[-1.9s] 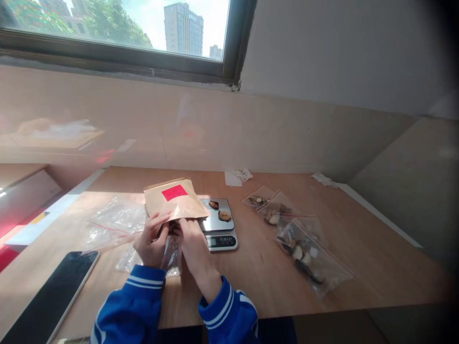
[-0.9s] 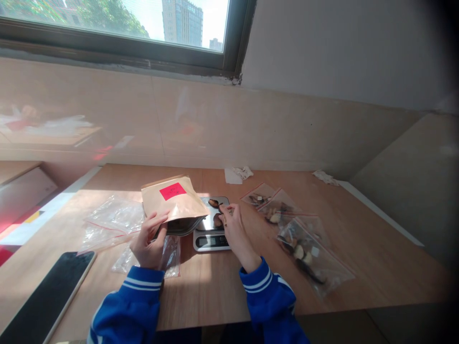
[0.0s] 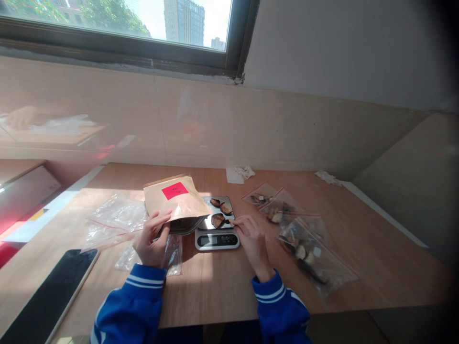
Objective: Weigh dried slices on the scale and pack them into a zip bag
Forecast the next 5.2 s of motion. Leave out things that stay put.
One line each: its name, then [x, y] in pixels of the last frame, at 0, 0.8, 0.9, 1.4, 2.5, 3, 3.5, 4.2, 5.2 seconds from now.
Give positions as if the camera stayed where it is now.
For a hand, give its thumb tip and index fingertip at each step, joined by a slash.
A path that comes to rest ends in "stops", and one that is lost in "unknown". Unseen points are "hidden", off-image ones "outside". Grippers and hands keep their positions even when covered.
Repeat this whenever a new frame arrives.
left hand: [168, 224]/[167, 218] [168, 223]/[168, 218] [167, 224]/[167, 218] [165, 223]/[164, 217] [162, 223]/[162, 217] [161, 224]/[160, 218] [161, 224]/[161, 219] [158, 223]/[158, 218] [157, 222]/[157, 218]
right hand: [235, 224]/[231, 226] [179, 233]/[176, 228] [177, 232]/[175, 230] [186, 240]/[178, 243] [183, 250]/[169, 243] unknown

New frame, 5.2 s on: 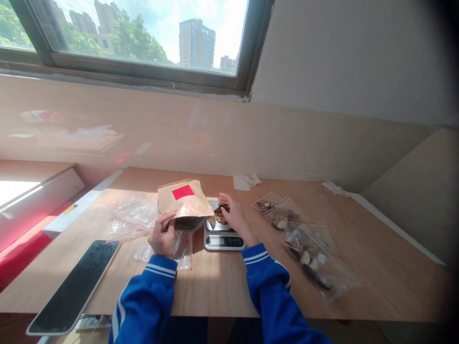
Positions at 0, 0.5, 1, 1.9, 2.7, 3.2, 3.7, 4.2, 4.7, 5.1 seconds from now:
kraft paper pouch with red label: [184, 202] [184, 201] [184, 201] [184, 201] [185, 186] stops
clear zip bag: [181, 251] [181, 251] [181, 251] [181, 251] [181, 251] [172, 243] [184, 243] [197, 236] [198, 222] [210, 223]
left hand: [173, 219]/[173, 216] [173, 220]/[173, 216] [173, 221]/[173, 217] [173, 220]/[173, 216] [171, 197]/[173, 194] [187, 244]/[190, 236] [190, 242]/[191, 233] [204, 244]/[206, 231] [173, 226]/[176, 223] [214, 230]/[207, 207]
right hand: [224, 207]/[219, 195] [191, 234]/[180, 226] unknown

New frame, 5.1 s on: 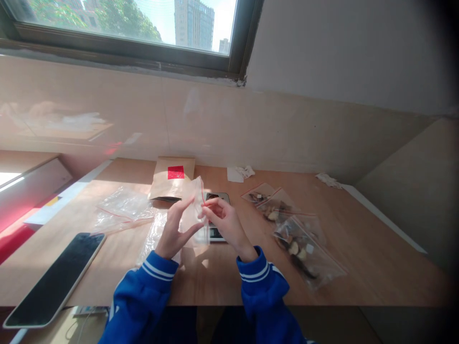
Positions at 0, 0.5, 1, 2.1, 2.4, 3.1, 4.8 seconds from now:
clear zip bag: [194, 216] [182, 213] [176, 218] [174, 225] stops
bunch of dried slices: [214, 201] [214, 201] [212, 204] [189, 202] [208, 202] [205, 204] [175, 211]
left hand: [200, 223]/[193, 199] [173, 211]/[171, 203] [171, 220]/[160, 208] [178, 223]/[166, 209] [169, 219]/[163, 205] [166, 218]/[156, 209] [174, 223]/[167, 210]
right hand: [203, 209]/[203, 208] [221, 204]/[218, 203] [210, 213]/[220, 197] [178, 206]/[181, 200] [166, 206]/[167, 206] [197, 208]/[201, 197] [170, 200]/[166, 198]

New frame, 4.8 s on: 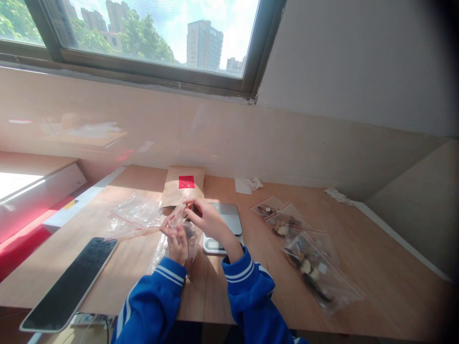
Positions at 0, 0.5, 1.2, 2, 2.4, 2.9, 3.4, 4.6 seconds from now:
clear zip bag: [186, 232] [187, 232] [223, 243] [228, 250] [230, 252] [230, 253] [228, 253] [226, 255]
bunch of dried slices: [191, 220] [189, 235] [223, 247] [225, 254] [226, 255] [226, 255] [225, 256] [225, 259]
left hand: [187, 232]/[179, 218] [174, 223]/[165, 218] [200, 231]/[204, 229] [206, 234]/[206, 232] [204, 236]/[207, 235] [205, 238]/[207, 237] [208, 239]/[207, 239] [212, 243]/[210, 240]
right hand: [186, 209]/[182, 207] [203, 211]/[199, 205] [251, 230]/[239, 228] [257, 240]/[249, 238] [261, 243]/[252, 241] [261, 242]/[253, 242] [253, 246]/[252, 243] [246, 247]/[241, 241]

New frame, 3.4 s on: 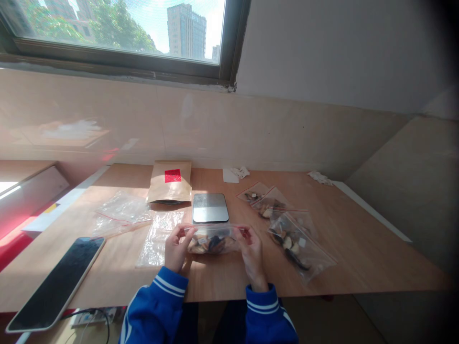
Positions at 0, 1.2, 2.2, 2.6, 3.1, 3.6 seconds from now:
left hand: [194, 229]/[193, 229] [197, 232]/[197, 230] [201, 237]/[201, 236] [206, 239]/[205, 239] [208, 241]/[208, 241] [209, 238]/[208, 237]
right hand: [237, 230]/[237, 229] [230, 232]/[226, 228] [223, 237]/[219, 234] [218, 238]/[217, 237] [214, 241]/[211, 238] [215, 236]/[213, 235]

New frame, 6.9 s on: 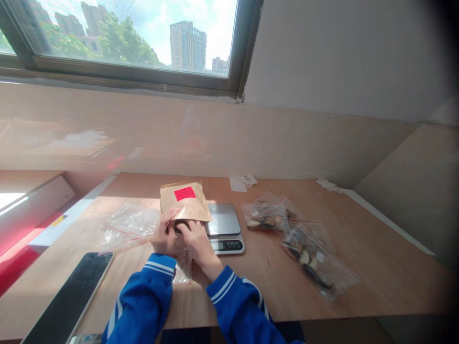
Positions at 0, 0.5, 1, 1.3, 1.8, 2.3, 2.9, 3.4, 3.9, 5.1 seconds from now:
handful of dried slices: hidden [210, 230] [224, 214] [224, 214] [223, 215] [223, 215] [221, 218] [222, 218] [221, 215] [225, 214]
right hand: [182, 233]/[176, 226] [211, 245]/[202, 240] [225, 216]/[221, 203] [222, 217]/[222, 202] [225, 216]/[223, 203] [226, 216]/[223, 206] [217, 230]/[213, 225] [220, 228]/[216, 226] [216, 226]/[211, 218] [212, 227]/[200, 221]

